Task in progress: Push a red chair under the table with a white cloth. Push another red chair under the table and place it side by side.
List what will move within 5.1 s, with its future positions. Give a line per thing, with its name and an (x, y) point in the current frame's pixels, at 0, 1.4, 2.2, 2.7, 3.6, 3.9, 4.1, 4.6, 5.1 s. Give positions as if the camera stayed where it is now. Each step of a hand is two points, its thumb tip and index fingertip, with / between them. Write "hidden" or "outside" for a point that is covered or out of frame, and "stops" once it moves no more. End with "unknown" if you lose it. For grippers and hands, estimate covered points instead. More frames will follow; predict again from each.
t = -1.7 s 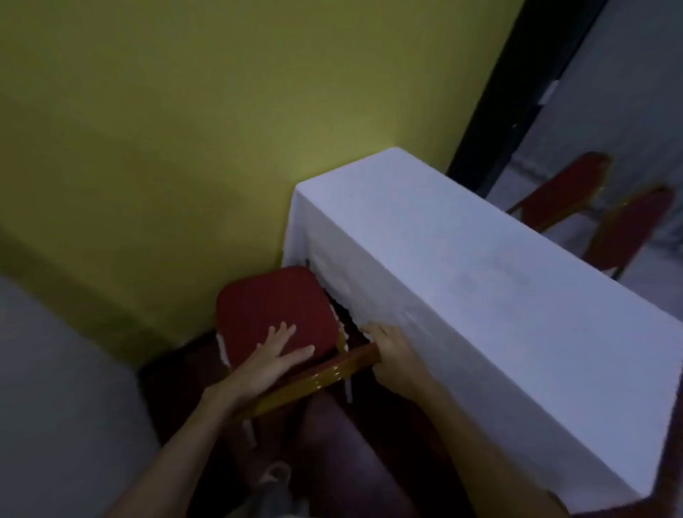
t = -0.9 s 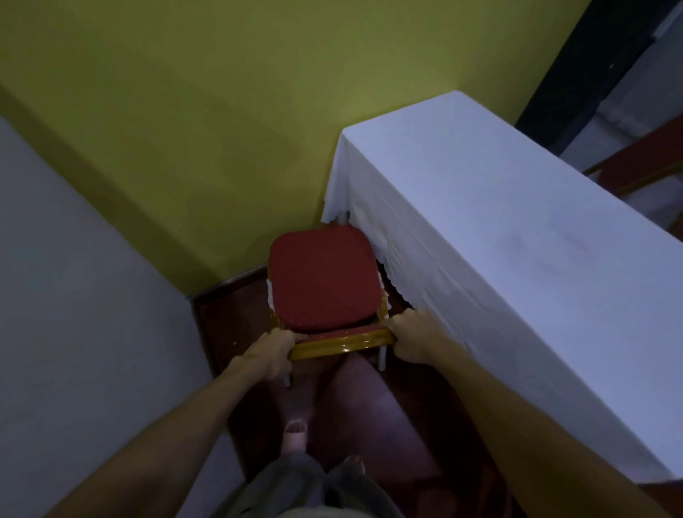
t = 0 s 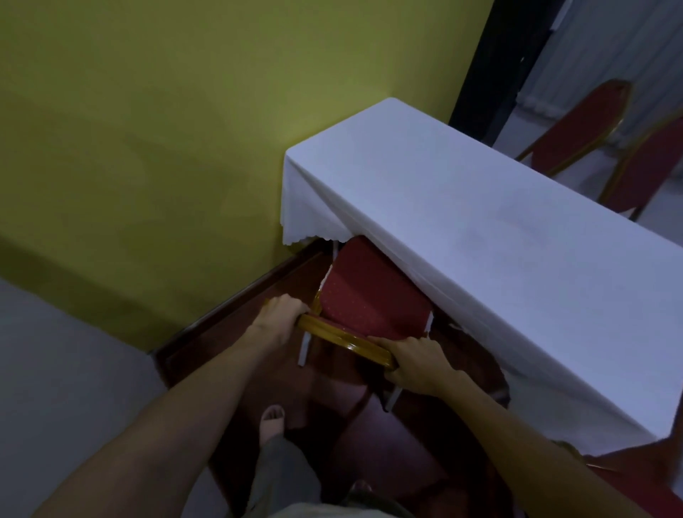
red chair with gold frame: (365, 304) (337, 273) (334, 271) (327, 269) stops
red chair with gold frame: (636, 493) (636, 493) (636, 493) (636, 493) outside outside outside outside (461, 490)
left hand: (283, 321)/(312, 312) (229, 208)/(242, 217) (219, 203)/(239, 205) (335, 258)/(357, 251) outside outside outside outside/(557, 512) (390, 420)/(417, 408)
right hand: (384, 368)/(364, 329) (281, 271)/(273, 240) (251, 265)/(276, 240) (392, 338)/(428, 326) outside outside outside outside outside/(402, 448)

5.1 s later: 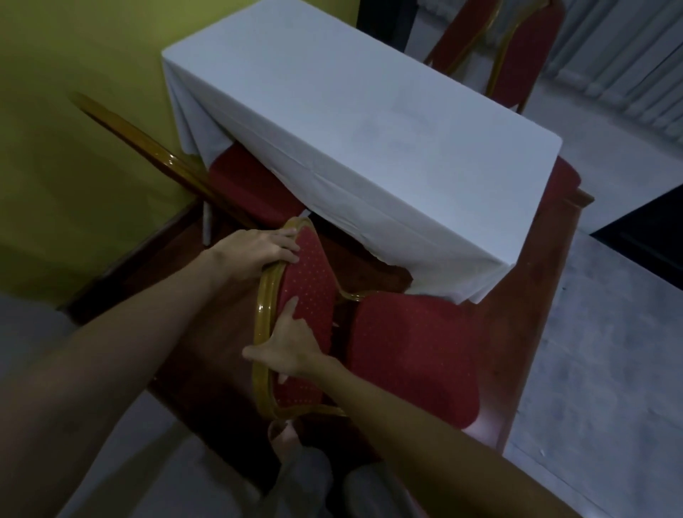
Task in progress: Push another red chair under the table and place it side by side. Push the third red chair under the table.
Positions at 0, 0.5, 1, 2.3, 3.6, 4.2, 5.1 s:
red chair with gold frame: (374, 344) (297, 318) (301, 285) (360, 254) (516, 15) stops
left hand: (279, 266)/(304, 255) (146, 279)/(175, 259) (182, 305)/(198, 281) (295, 263)/(311, 247) (475, 247)/(459, 232) (629, 211)/(615, 199) outside
right hand: (241, 350)/(298, 292) (134, 370)/(191, 291) (236, 370)/(229, 296) (374, 302)/(346, 263) (536, 283)/(541, 261) (668, 234)/(680, 222) outside

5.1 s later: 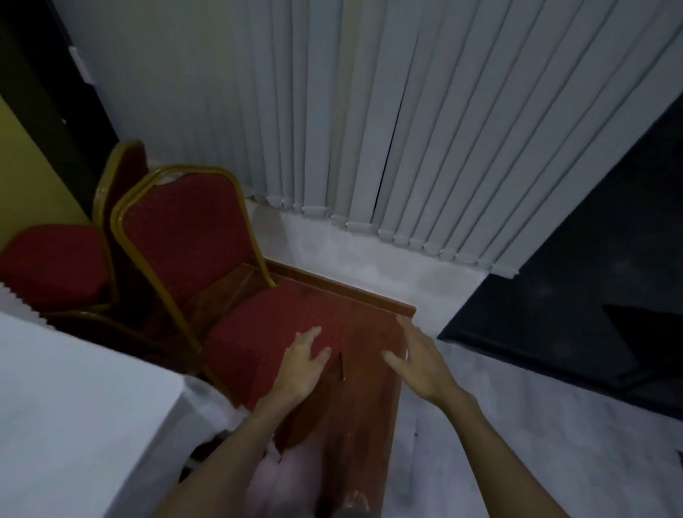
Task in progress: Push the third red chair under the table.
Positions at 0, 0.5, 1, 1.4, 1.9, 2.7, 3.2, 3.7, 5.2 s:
red chair with gold frame: (80, 256) (80, 256) (80, 256) (80, 256) (80, 256) (80, 256) (86, 211) (92, 230) (20, 286)
red chair with gold frame: (229, 299) (229, 299) (229, 299) (229, 299) (223, 283) (207, 300) (203, 293) stops
left hand: (328, 347)/(321, 325) (338, 252)/(325, 246) (324, 196)/(309, 193) (273, 192)/(253, 190) (159, 159)/(146, 164) (106, 186)/(103, 197) (109, 198)/(103, 199) (149, 187)/(143, 194) (61, 183)/(37, 191)
right hand: (378, 349)/(396, 315) (373, 234)/(371, 213) (346, 183)/(335, 174) (293, 168)/(274, 157) (208, 173)/(193, 162) (138, 159)/(113, 151) (135, 153)/(115, 164) (138, 147)/(126, 162) (15, 157)/(5, 171)

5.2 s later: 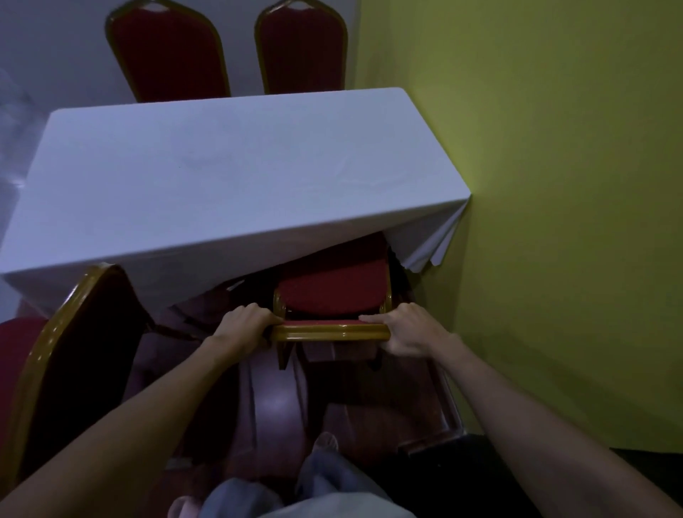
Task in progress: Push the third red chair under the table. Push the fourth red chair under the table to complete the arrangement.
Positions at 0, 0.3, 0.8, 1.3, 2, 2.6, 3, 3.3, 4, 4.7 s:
red chair with gold frame: (333, 294) (348, 285) (353, 284) (362, 284) stops
red chair with gold frame: (64, 374) (64, 374) (64, 374) (64, 374) (28, 420) (104, 466) (180, 449) (216, 412) (210, 337) (197, 314)
left hand: (265, 343)/(288, 318) (310, 327)/(328, 301) (334, 332)/(344, 308) (198, 327)/(178, 287) (4, 509)/(9, 445) outside outside outside (19, 455)/(57, 426) (21, 370)/(50, 357)
right hand: (379, 336)/(358, 314) (425, 306)/(405, 295) (452, 304)/(431, 288) (334, 277)/(317, 245) (93, 354)/(45, 350) (178, 467)/(158, 474) outside/(275, 499) outside/(294, 513) (232, 412)/(215, 382) (214, 346)/(206, 322)

